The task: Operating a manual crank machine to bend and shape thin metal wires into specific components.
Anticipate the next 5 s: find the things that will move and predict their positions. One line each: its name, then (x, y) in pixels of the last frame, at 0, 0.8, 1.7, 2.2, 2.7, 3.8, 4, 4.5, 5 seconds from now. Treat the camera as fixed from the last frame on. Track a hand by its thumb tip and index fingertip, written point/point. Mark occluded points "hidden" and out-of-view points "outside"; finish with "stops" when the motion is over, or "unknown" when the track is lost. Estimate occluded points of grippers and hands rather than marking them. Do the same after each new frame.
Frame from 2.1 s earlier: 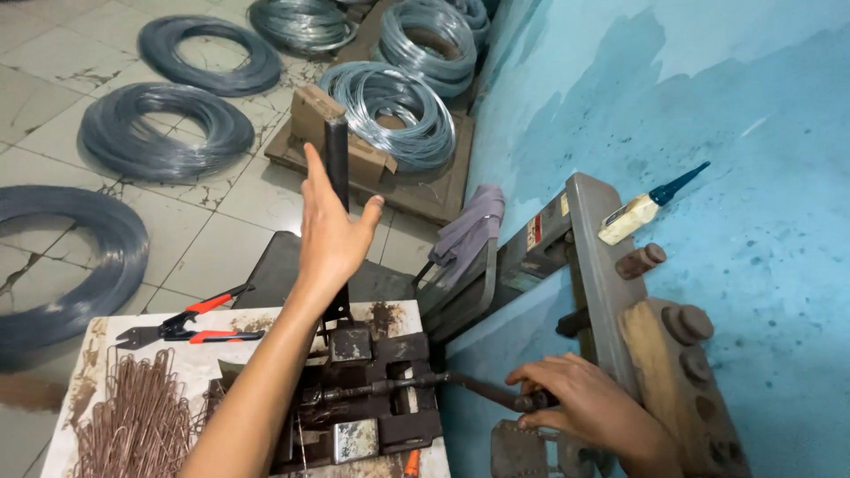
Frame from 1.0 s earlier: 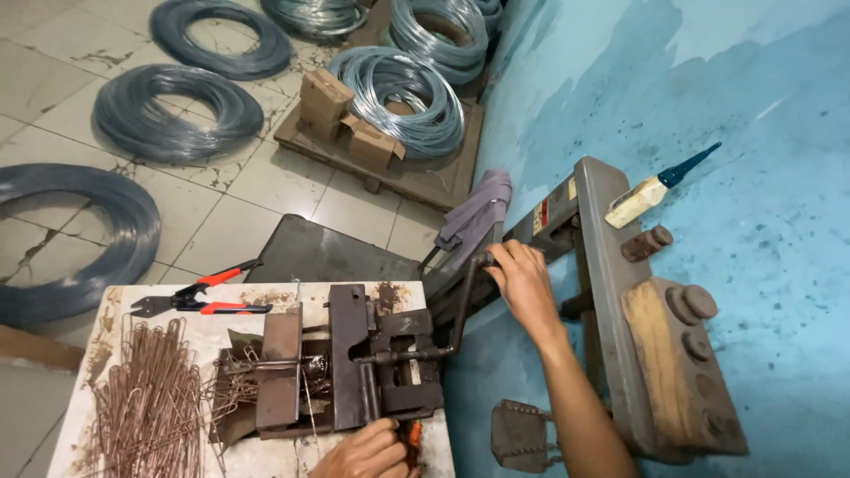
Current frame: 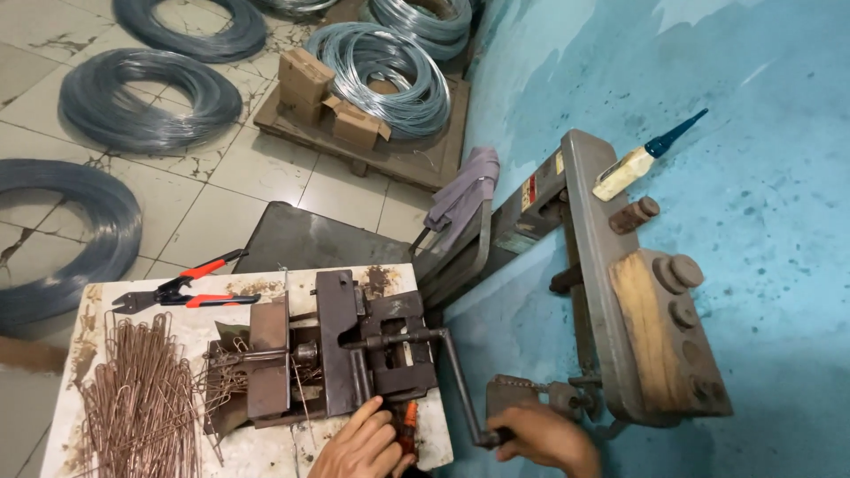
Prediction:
metal crank handle: (461, 385) (437, 283) (472, 359) (430, 292) (440, 370) (435, 287) (427, 299) (433, 363) (467, 375)
left hand: (416, 452)/(396, 455) (401, 450)/(388, 468) (396, 444)/(388, 463) (401, 444)/(387, 462) (403, 448)/(387, 463) (398, 442)/(381, 464) stops
right hand: (502, 460)/(497, 442) (442, 252)/(444, 244) (514, 410)/(501, 395) (430, 264)/(423, 249) (445, 420)/(446, 411) (437, 254)/(423, 231) (426, 275)/(412, 258) (445, 415)/(443, 407) (509, 442)/(499, 430)

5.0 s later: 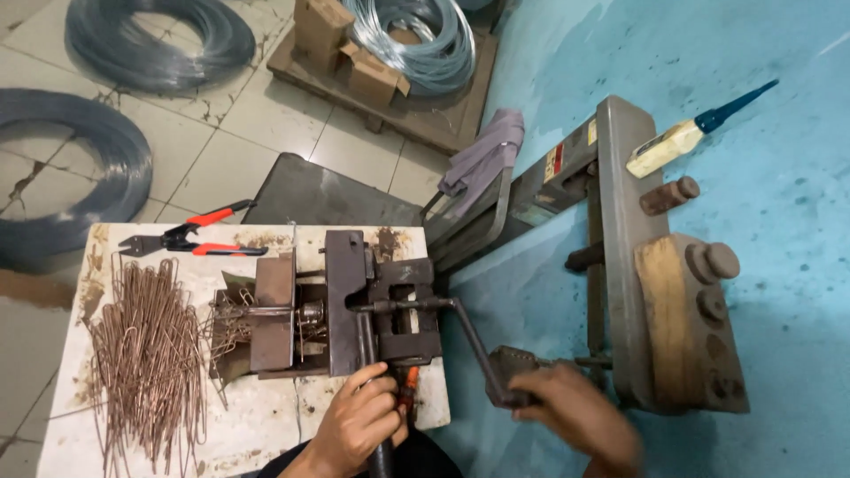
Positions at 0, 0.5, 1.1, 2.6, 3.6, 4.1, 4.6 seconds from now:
metal crank handle: (477, 348) (467, 254) (444, 324) (454, 305) (466, 354) (480, 335) (466, 262)
right hand: (514, 417)/(506, 404) (482, 221)/(479, 205) (437, 383)/(447, 368) (450, 330)/(443, 314) (493, 425)/(488, 414) (524, 380)/(511, 365) (484, 227)/(475, 212)

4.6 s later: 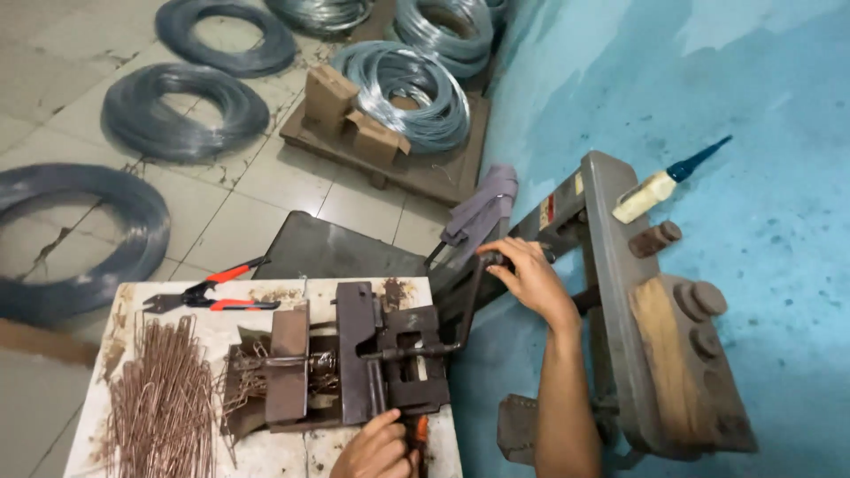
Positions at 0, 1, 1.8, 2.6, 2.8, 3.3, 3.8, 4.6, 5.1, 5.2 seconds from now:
metal crank handle: (471, 303) (455, 351) (467, 331) (461, 339) (462, 340) (466, 341) stops
hinged clamp lever with black handle: (375, 385) (385, 334) (347, 190) stops
bent copper-coloured wire piece: (288, 360) hidden hidden hidden hidden (346, 352) (367, 353) (267, 343) (232, 372) hidden
left hand: (419, 453)/(400, 469) (416, 374)/(407, 367) (449, 386)/(442, 375) (324, 361)/(322, 357) (325, 357)/(320, 358) (361, 355)/(360, 336) (357, 354)/(350, 331) (281, 374)/(256, 344) (233, 388)/(220, 365) (218, 390)/(205, 367)
right hand: (486, 269)/(477, 256) (442, 363)/(435, 346) (489, 320)/(474, 325) (486, 324)/(468, 333) (485, 325)/(466, 334) (491, 327)/(494, 324) (372, 359)/(371, 357) (367, 340)/(368, 339) (341, 346)/(344, 343) (339, 351)/(342, 344)

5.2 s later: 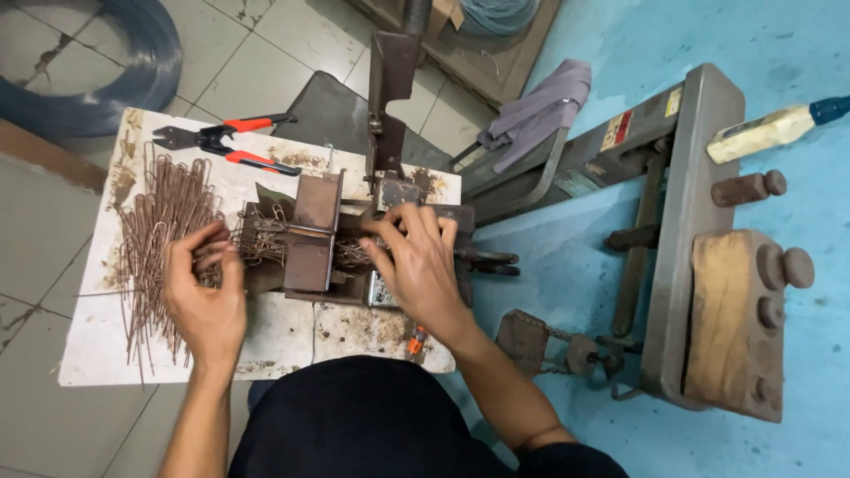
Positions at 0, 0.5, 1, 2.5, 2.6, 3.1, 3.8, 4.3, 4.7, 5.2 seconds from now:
bent copper-coloured wire piece: hidden hidden hidden (319, 215) (336, 229) (356, 232) (361, 237) (348, 236) (331, 230) (336, 232)
left hand: (227, 255)/(214, 229) (233, 256)/(226, 247) (179, 227)/(188, 220) (274, 201)/(256, 192) (302, 212)/(285, 200) (339, 226)/(322, 217) (345, 246)/(343, 228) (327, 243)/(328, 227) (315, 251)/(316, 229) (312, 257)/(324, 233)
right hand: (364, 243)/(366, 235) (355, 254)/(341, 246) (366, 259)/(348, 248) (364, 270)/(376, 227) (369, 261)/(372, 235) (370, 257)/(374, 240) (379, 252)/(374, 229) (369, 245)/(365, 230) (346, 237)/(343, 225) (352, 235)/(348, 228)

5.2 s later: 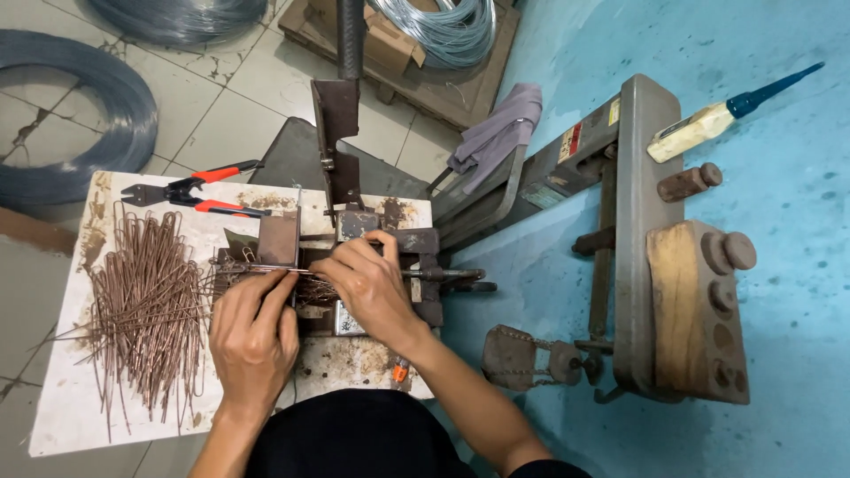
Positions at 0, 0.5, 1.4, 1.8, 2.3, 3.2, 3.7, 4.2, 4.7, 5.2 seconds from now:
metal crank handle: (469, 276) (469, 276) (469, 276) (469, 276) (469, 276) (449, 277) (458, 284) (473, 307) (470, 272) (492, 260)
bent copper-coloured wire piece: (300, 271) (298, 270) (287, 273) (289, 273) (282, 275) (283, 273) (272, 275) (266, 275) (269, 272) (270, 269)
left hand: (279, 299)/(287, 274) (263, 318)/(301, 267) (297, 312)/(300, 281) (305, 308)/(299, 282) (298, 309)/(308, 281) (299, 310)/(306, 276) (301, 311)/(264, 260) (301, 308)/(266, 261) (302, 309)/(286, 260) (297, 301)/(279, 265)
right hand: (317, 272)/(311, 266) (337, 286)/(340, 252) (317, 353)/(327, 324) (296, 421)/(301, 345) (499, 273)/(510, 264) (461, 271)/(450, 270) (438, 332)/(445, 289) (471, 335)/(481, 331) (489, 269)/(496, 263) (540, 267)/(534, 244)

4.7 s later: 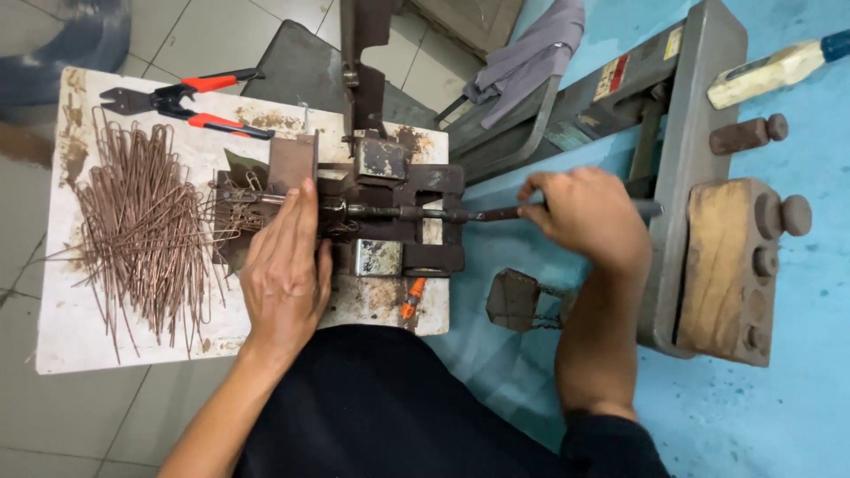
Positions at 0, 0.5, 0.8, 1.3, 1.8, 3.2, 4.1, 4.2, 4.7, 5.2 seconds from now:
metal crank handle: (502, 214) (529, 202) (527, 195) (533, 205) (535, 205) (470, 203) (523, 207) (527, 192) (487, 157) (465, 219)
hinged clamp lever with black handle: (368, 29) (368, 29) (368, 29) (368, 29) outside (391, 246) (391, 243) (392, 243) (395, 248) (394, 258)
left hand: (323, 241)/(310, 186) (318, 232)/(304, 192) (315, 232)/(310, 192) (373, 100)/(363, 93) outside (438, 335)/(415, 342) (437, 339)/(422, 332) (437, 341)/(421, 334) (445, 339)/(422, 341) (445, 348)/(417, 350)
right hand: (524, 212)/(531, 207) (581, 214)/(578, 188) (570, 197)/(575, 178) (570, 214)/(577, 190) (573, 216)/(577, 187) (470, 191)/(460, 180) (568, 224)/(588, 213) (568, 193)/(588, 183) (497, 115)/(507, 104) (454, 247)/(451, 229)

